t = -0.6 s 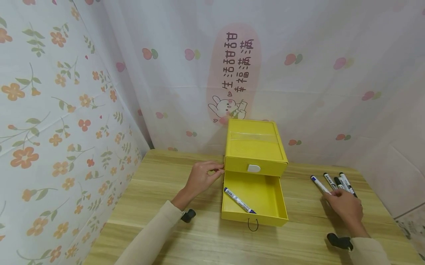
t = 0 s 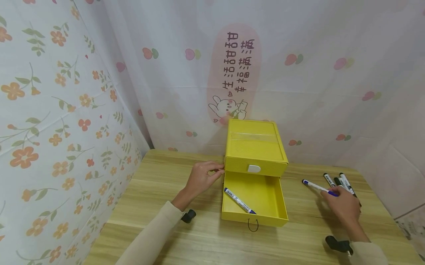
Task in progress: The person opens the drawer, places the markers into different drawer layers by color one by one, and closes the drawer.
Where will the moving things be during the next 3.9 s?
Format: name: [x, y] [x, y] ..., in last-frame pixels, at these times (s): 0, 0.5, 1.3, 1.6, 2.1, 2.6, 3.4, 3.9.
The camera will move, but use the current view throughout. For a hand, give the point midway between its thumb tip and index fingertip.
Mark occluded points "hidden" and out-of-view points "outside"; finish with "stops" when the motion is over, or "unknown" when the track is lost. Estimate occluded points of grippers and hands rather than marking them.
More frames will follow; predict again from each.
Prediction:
white marker with blue cap: [320, 188] [317, 186] [314, 185] [311, 185] [308, 189] [294, 187] [263, 180] [255, 183]
right hand: [331, 192] [327, 189] [324, 188] [321, 190] [318, 195] [304, 191] [271, 183] [263, 185]

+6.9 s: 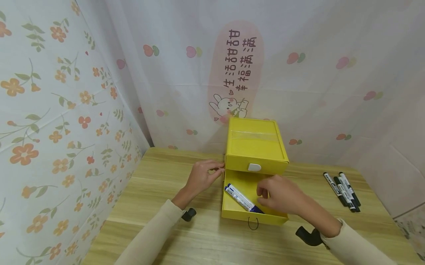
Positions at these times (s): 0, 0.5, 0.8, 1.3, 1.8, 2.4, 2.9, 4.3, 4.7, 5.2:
right hand: [261, 201] [268, 203] [272, 208] [275, 218] [274, 231] [264, 233] [258, 229] [258, 228] [257, 227] [255, 224]

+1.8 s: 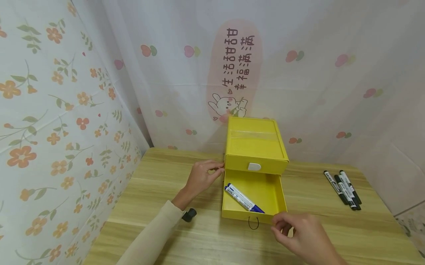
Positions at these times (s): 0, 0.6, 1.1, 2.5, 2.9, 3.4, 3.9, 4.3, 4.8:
yellow drawer with black loop handle: [254, 198] [254, 198] [254, 198] [254, 197] [254, 197] [253, 195] [253, 192] [253, 190] [253, 188]
right hand: [274, 231] [264, 232] [259, 228] [258, 227] [257, 226] [256, 224] [256, 219] [256, 215] [256, 208]

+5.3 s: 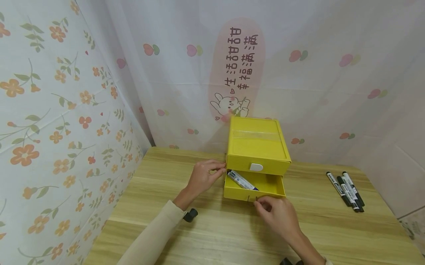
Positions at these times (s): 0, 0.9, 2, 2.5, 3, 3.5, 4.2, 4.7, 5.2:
yellow drawer with black loop handle: [254, 187] [254, 184] [253, 179] stops
right hand: [258, 205] [258, 198] [257, 187] [257, 186] [258, 192] [257, 193] [258, 195] [257, 199] [258, 205]

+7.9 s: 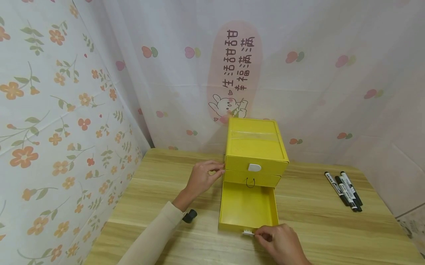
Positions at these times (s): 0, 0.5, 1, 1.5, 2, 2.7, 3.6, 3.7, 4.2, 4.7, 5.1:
white marker with black cap: [337, 188] [337, 188] [337, 188] [337, 188] [337, 188] [337, 188] [337, 188] [337, 188] [331, 184] stops
right hand: [257, 237] [258, 243] [258, 243] [271, 221] [288, 201] [313, 187] [339, 187] [341, 188] [344, 192] [343, 194] [341, 191]

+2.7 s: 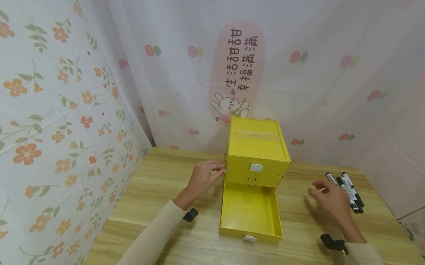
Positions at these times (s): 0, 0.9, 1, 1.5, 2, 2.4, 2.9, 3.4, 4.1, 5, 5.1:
white marker with black cap: [333, 180] [333, 180] [333, 180] [335, 185] [334, 185] [332, 184] [329, 184] [321, 186] [314, 191] [295, 197] [292, 198]
right hand: [315, 188] [341, 188] [342, 189] [346, 193] [345, 195] [342, 192] [336, 190] [331, 193] [323, 198] [303, 204] [300, 204]

